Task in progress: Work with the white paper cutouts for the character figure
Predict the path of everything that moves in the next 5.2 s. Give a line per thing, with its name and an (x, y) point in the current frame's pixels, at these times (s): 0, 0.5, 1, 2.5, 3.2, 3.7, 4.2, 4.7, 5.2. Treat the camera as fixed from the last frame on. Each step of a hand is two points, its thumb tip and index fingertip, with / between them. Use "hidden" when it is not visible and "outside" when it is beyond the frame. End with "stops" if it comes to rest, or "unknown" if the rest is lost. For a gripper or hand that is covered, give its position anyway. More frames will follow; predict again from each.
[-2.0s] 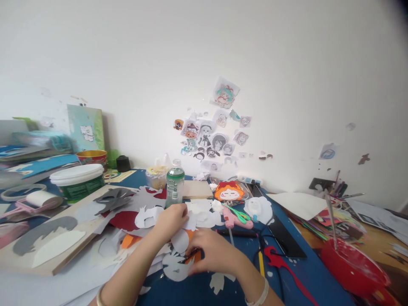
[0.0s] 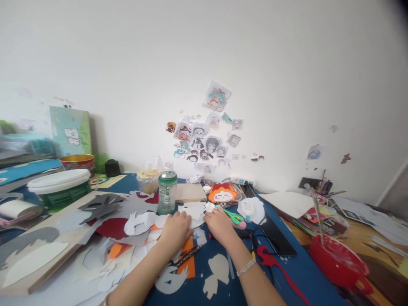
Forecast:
white spiky hair cutout: (196, 218) hidden hidden (214, 220) (205, 232) (200, 238) (172, 207) (171, 201) (164, 199)
white oval face cutout: (194, 226) (205, 216) (201, 218) (172, 248) stops
left hand: (191, 228)/(189, 225) (199, 221)/(194, 201) (197, 213)/(195, 222) (188, 211)/(190, 217) (195, 225)/(202, 212) (205, 215)/(195, 226) (171, 196)/(168, 200) (170, 194)/(163, 202) (164, 192)/(161, 181)
right hand: (208, 220)/(206, 223) (218, 209)/(213, 208) (225, 199)/(221, 197) (222, 201)/(224, 204) (203, 215)/(207, 217) (205, 212)/(207, 214) (217, 205)/(215, 206) (205, 220)/(199, 212) (214, 208)/(212, 195)

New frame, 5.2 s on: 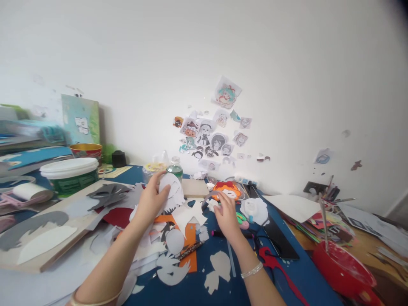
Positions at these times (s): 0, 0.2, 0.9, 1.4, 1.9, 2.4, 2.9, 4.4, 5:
white spiky hair cutout: (171, 192) (171, 192) (135, 178) (156, 188) (160, 191) (162, 191) (164, 192) (180, 199) (190, 209)
left hand: (170, 186)/(167, 174) (170, 186)/(173, 184) (125, 172)/(127, 165) (154, 182)/(159, 179) (158, 184)/(164, 184) (160, 185)/(165, 184) (162, 185)/(167, 184) (182, 194)/(182, 200) (191, 199)/(189, 206)
right hand: (217, 205)/(216, 193) (222, 203)/(223, 188) (207, 214)/(201, 196) (194, 230)/(187, 232) (206, 230)/(204, 233) (206, 225)/(200, 220) (205, 221)/(206, 225) (207, 235)/(207, 234) (206, 217)/(206, 220)

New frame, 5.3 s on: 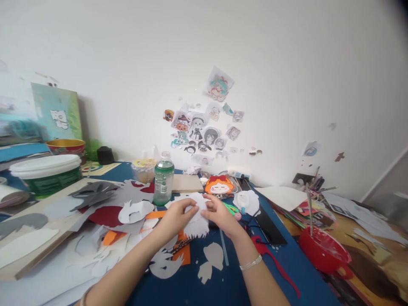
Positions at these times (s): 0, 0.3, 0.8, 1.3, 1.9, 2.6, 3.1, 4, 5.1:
white spiky hair cutout: (196, 216) (201, 215) (197, 216) (193, 212) (194, 213) (191, 211) (184, 206) (204, 210) (204, 216)
left hand: (198, 205)/(198, 210) (199, 208)/(199, 197) (200, 207)/(196, 200) (193, 202)/(188, 204) (192, 202)/(189, 203) (185, 202)/(189, 197) (180, 197)/(182, 192) (187, 196)/(182, 200) (186, 199)/(185, 199)
right hand: (202, 211)/(202, 196) (204, 207)/(205, 195) (203, 204)/(203, 198) (208, 202)/(208, 206) (206, 200)/(208, 212) (206, 206)/(212, 214) (209, 205)/(207, 203) (213, 200)/(214, 200) (206, 214)/(208, 200)

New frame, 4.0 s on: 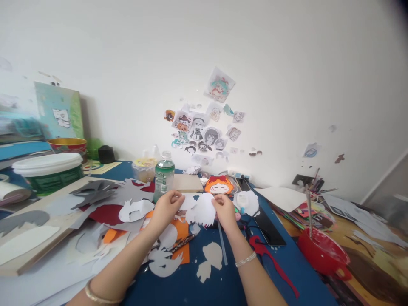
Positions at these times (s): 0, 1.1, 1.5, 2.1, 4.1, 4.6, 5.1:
white spiky hair cutout: (204, 210) (204, 217) (203, 219) (204, 212) (227, 198) (207, 212) (210, 214)
left hand: (187, 196)/(182, 199) (186, 199)/(185, 199) (187, 202)/(187, 202) (185, 202)/(183, 209) unknown
right hand: (213, 200)/(214, 200) (206, 214)/(208, 200) (212, 207)/(207, 199) (213, 198)/(213, 196) (241, 196)/(242, 192) (219, 202)/(217, 196) (221, 202)/(218, 197)

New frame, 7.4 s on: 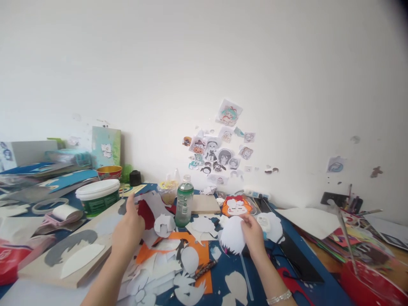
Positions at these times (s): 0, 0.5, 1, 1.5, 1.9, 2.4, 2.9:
grey and dark red sheets: (150, 212) (154, 213) (157, 214) (149, 214) (148, 219) (148, 215) (142, 214)
left hand: (138, 216)/(132, 195) (147, 208)/(140, 193) (150, 210)/(152, 203) (159, 215)/(167, 196) (139, 208)/(128, 197) (129, 207)/(131, 198) (115, 205)/(113, 198)

